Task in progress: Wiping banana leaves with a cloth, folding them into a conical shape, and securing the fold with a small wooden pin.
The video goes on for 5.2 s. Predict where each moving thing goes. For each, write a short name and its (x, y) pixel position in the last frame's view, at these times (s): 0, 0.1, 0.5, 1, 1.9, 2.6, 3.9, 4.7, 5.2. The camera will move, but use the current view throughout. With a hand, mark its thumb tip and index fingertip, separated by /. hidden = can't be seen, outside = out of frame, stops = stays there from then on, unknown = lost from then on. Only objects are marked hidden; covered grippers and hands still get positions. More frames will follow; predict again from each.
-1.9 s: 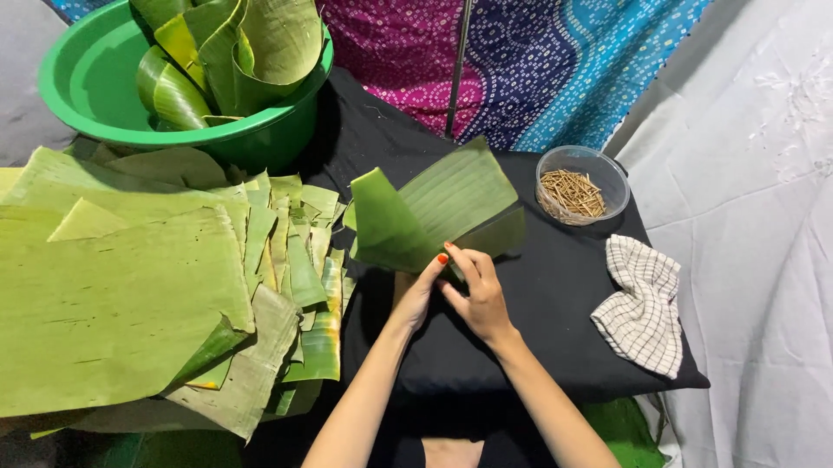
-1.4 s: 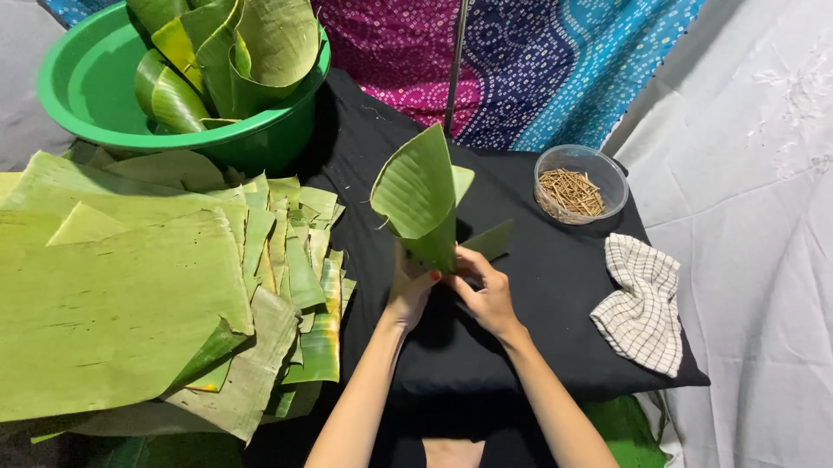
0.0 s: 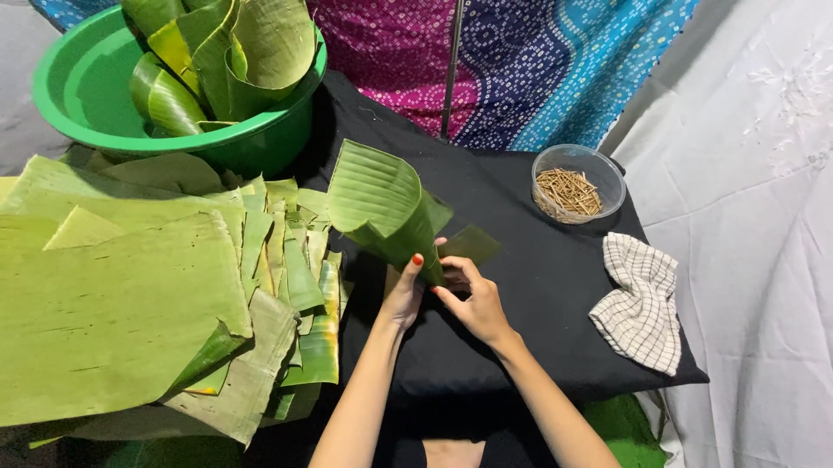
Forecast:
banana leaf rolled into a cone: (394, 212) (390, 215) (387, 220) (392, 219) (402, 213) (404, 205) (410, 203) (412, 199) (427, 195)
left hand: (413, 250)/(431, 231) (413, 246)/(426, 225) (428, 253)/(436, 246) (423, 243)/(413, 231) (395, 233)/(421, 217) (415, 236)/(422, 225) (450, 255)/(439, 234) (442, 249)/(441, 234) (458, 260)/(454, 236)
right hand: (435, 290)/(439, 260) (435, 287)/(442, 265) (437, 285)/(439, 263) (430, 290)/(446, 252) (432, 289)/(444, 249) (433, 286)/(444, 250) (433, 291)/(454, 240) (442, 278)/(437, 263) (446, 278)/(453, 260)

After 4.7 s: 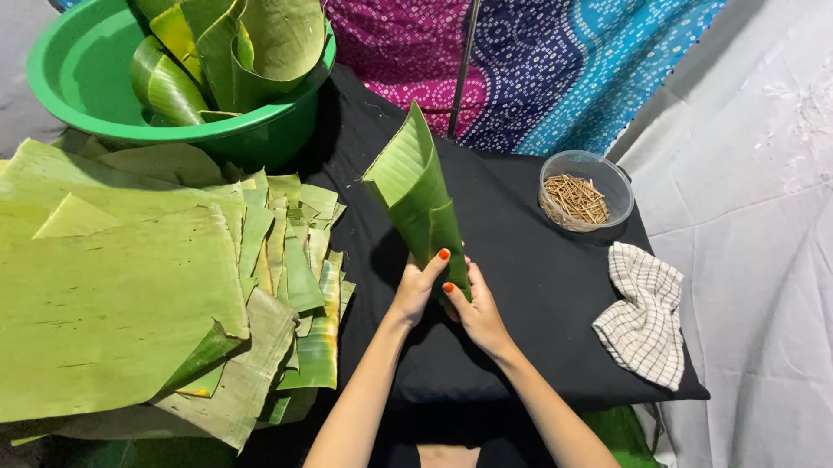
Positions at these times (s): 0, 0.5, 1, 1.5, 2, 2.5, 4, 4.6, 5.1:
banana leaf rolled into a cone: (422, 199) (437, 195) (425, 209) (438, 211) (443, 208) (435, 208) (432, 224) (442, 225) (453, 224)
left hand: (450, 250)/(449, 236) (466, 263)/(463, 239) (425, 226)/(386, 182) (438, 230)/(433, 229) (451, 245)/(383, 183) (454, 239)/(380, 186) (459, 238)/(402, 220) (458, 259)/(439, 252) (421, 266)/(437, 245)
right hand: (448, 280)/(443, 264) (452, 281)/(459, 263) (444, 296)/(464, 254) (455, 285)/(473, 246) (452, 289)/(477, 248) (437, 301)/(471, 252) (456, 286)/(458, 257) (460, 285)/(457, 259) (472, 285)/(479, 249)

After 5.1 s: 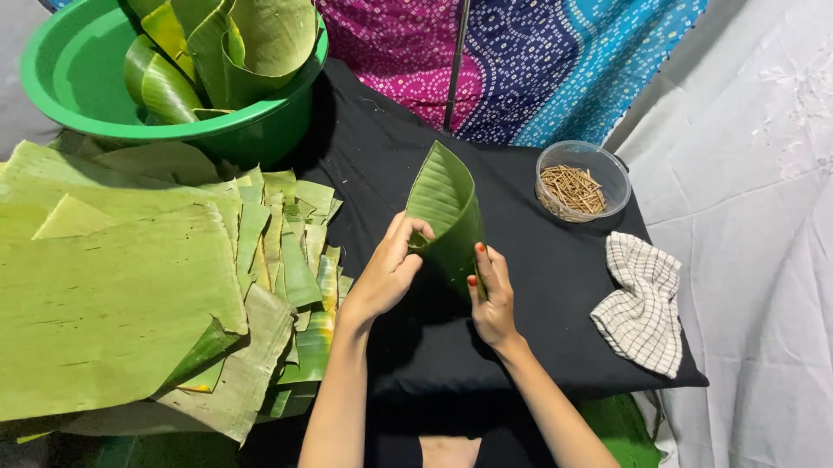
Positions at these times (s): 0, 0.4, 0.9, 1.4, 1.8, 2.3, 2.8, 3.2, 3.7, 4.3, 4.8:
banana leaf rolled into a cone: (448, 216) (457, 221) (451, 221) (442, 221) (433, 222) (426, 228) (435, 234) (439, 235) (443, 222) (446, 225) (448, 242)
left hand: (416, 259)/(432, 237) (433, 253)/(434, 243) (432, 256)/(439, 248) (440, 254)/(431, 248) (439, 252)/(441, 239) (447, 250)/(438, 242) (437, 248)/(436, 231) (443, 253)/(442, 232) (449, 253)/(435, 241) (449, 261)/(452, 244) (440, 250)/(438, 238)
right hand: (469, 278)/(475, 241) (479, 267)/(501, 233) (484, 265)/(484, 242) (477, 266)/(472, 240) (460, 273)/(457, 250) (455, 277)/(446, 256) (453, 302)/(459, 248) (455, 286)/(460, 253) (462, 276)/(468, 254) (434, 296)/(475, 234) (552, 247)/(554, 226)

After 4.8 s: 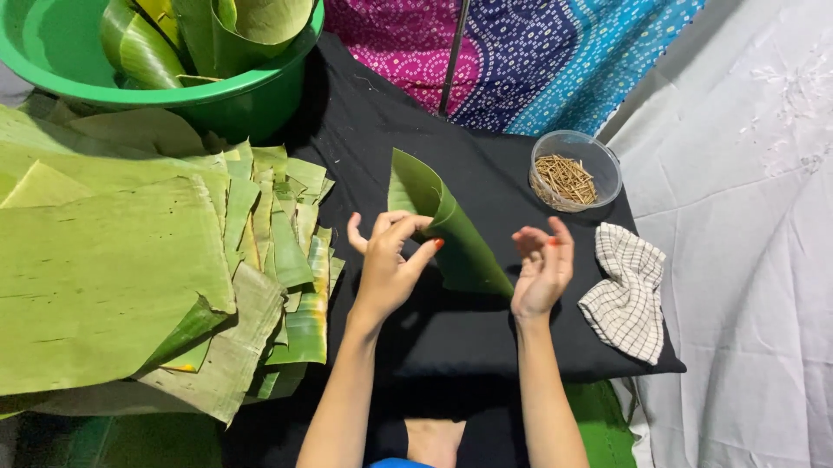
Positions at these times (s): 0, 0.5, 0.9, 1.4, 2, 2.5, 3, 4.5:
banana leaf rolled into a cone: (449, 231) (449, 246) (491, 245) (533, 226) (542, 221) (539, 219) (534, 211) (525, 187)
small wooden pin: hidden hidden hidden hidden hidden (577, 158) (559, 196) (541, 201)
left hand: (441, 240)/(439, 227) (439, 243)/(433, 233) (480, 238)/(472, 224) (516, 207)/(511, 194) (521, 204)/(521, 190) (520, 206)/(519, 192) (529, 214)/(525, 201) (526, 214)/(528, 204)
right hand: (552, 240)/(555, 218) (571, 205)/(570, 193) (571, 193)/(566, 186) (558, 221)/(551, 215) (559, 175)/(563, 178) (580, 173)/(571, 168) (557, 200)/(569, 183) (545, 207)/(548, 207)

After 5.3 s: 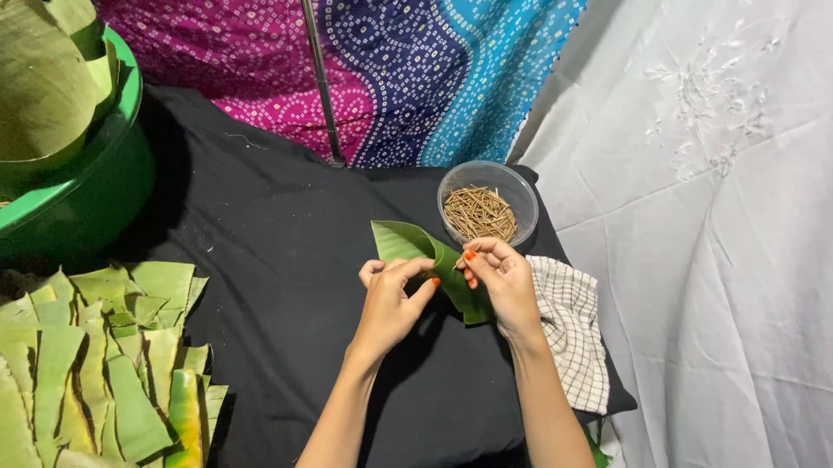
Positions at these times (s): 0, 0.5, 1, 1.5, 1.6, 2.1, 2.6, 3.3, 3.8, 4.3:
banana leaf rolled into a cone: (435, 268) (433, 268) (439, 269) (439, 268) (441, 271) (440, 279) (399, 267) (394, 350) (399, 364) (387, 296)
small wooden pin: (459, 261) (458, 262) (459, 264) (455, 267) (457, 267) (454, 265) (410, 280) hidden hidden hidden
left hand: (430, 283)/(437, 271) (431, 283)/(435, 269) (434, 283)/(439, 271) (432, 283)/(438, 271) (433, 284)/(438, 273) (427, 280)/(431, 267) (425, 316)/(345, 249) (429, 415)/(398, 356) (406, 424)/(381, 360) (382, 362)/(387, 317)
right hand: (467, 252)/(464, 246) (464, 251)/(462, 248) (462, 254)/(462, 256) (457, 264)/(457, 264) (464, 259)/(459, 262) (449, 281)/(450, 256) (404, 314)/(416, 261) (378, 408)/(397, 340) (378, 399)/(406, 333) (375, 388)/(375, 345)

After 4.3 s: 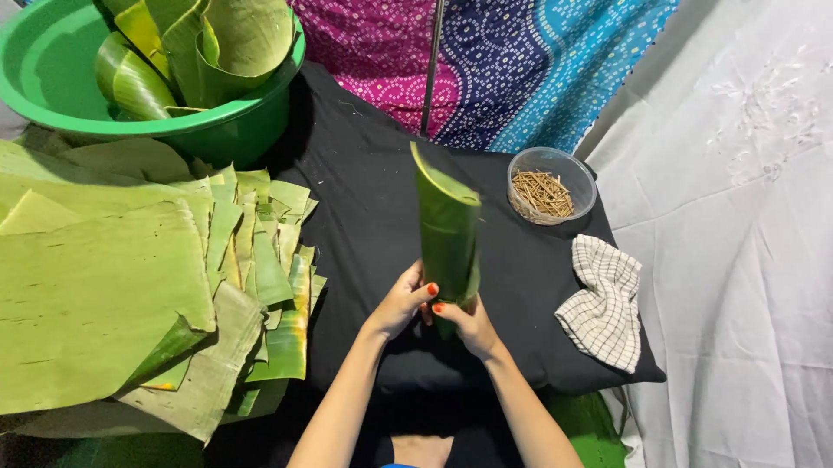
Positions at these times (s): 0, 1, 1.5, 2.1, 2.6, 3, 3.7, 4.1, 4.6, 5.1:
banana leaf rolled into a cone: (449, 237) (428, 221) (419, 226) (430, 229) (442, 240) (448, 231) (268, 93) outside (117, 20) (162, 66)
small wooden pin: hidden hidden hidden (433, 232) hidden hidden hidden hidden (125, 49) (165, 84)
left hand: (439, 286)/(445, 257) (436, 257)/(444, 247) (454, 272)/(444, 254) (451, 270)/(444, 257) (464, 309)/(443, 271) (461, 306)/(440, 268) (250, 222)/(223, 152) (92, 75)/(50, 36) (162, 96)/(133, 87) (195, 134)/(162, 121)
right hand: (428, 310)/(432, 276) (463, 284)/(441, 274) (452, 282)/(441, 267) (466, 282)/(440, 287) (445, 320)/(441, 309) (434, 314)/(441, 280) (312, 233)/(297, 206) (83, 106)/(67, 65) (148, 93)/(164, 79) (195, 137)/(212, 129)

